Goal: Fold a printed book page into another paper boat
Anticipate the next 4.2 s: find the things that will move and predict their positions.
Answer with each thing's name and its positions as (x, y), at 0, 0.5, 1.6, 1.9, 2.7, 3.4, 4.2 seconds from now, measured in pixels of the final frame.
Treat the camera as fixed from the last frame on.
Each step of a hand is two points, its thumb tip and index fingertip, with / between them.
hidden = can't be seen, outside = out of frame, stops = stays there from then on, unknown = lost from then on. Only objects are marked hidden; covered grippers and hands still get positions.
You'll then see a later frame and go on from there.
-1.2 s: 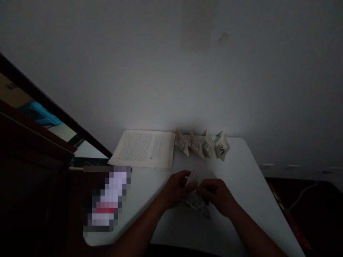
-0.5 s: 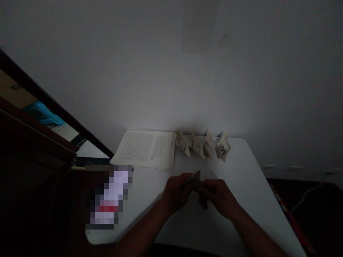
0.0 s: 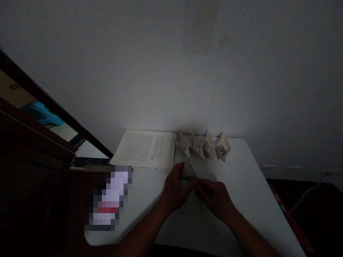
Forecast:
partly folded printed book page: (190, 176) (188, 180) (190, 186) (190, 186) (193, 185) (192, 183) (190, 183)
left hand: (195, 180)/(187, 164) (194, 185)/(192, 175) (196, 193)/(200, 175) (196, 194)/(198, 173) (196, 194)/(197, 170) (195, 192)/(196, 170) (193, 193)/(196, 175)
right hand: (196, 187)/(192, 187) (194, 191)/(189, 184) (194, 200)/(190, 183) (195, 199)/(190, 183) (202, 184)/(196, 181) (201, 182)/(196, 179) (195, 189)/(194, 186)

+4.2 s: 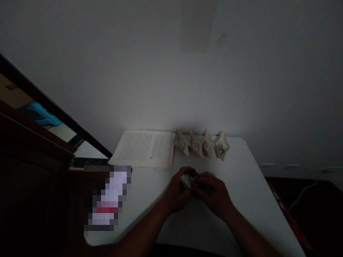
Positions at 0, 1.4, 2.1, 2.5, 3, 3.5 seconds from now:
partly folded printed book page: (189, 182) (199, 179) (202, 186) (204, 187) (202, 185) (200, 188)
left hand: (192, 192)/(195, 174) (189, 176)/(190, 167) (193, 179)/(195, 172) (197, 183)/(198, 173) (194, 181)/(193, 172) (192, 176)/(196, 170)
right hand: (194, 188)/(193, 185) (203, 182)/(199, 174) (203, 189)/(193, 186) (200, 188)/(198, 184) (198, 189)/(192, 187) (201, 191)/(194, 186)

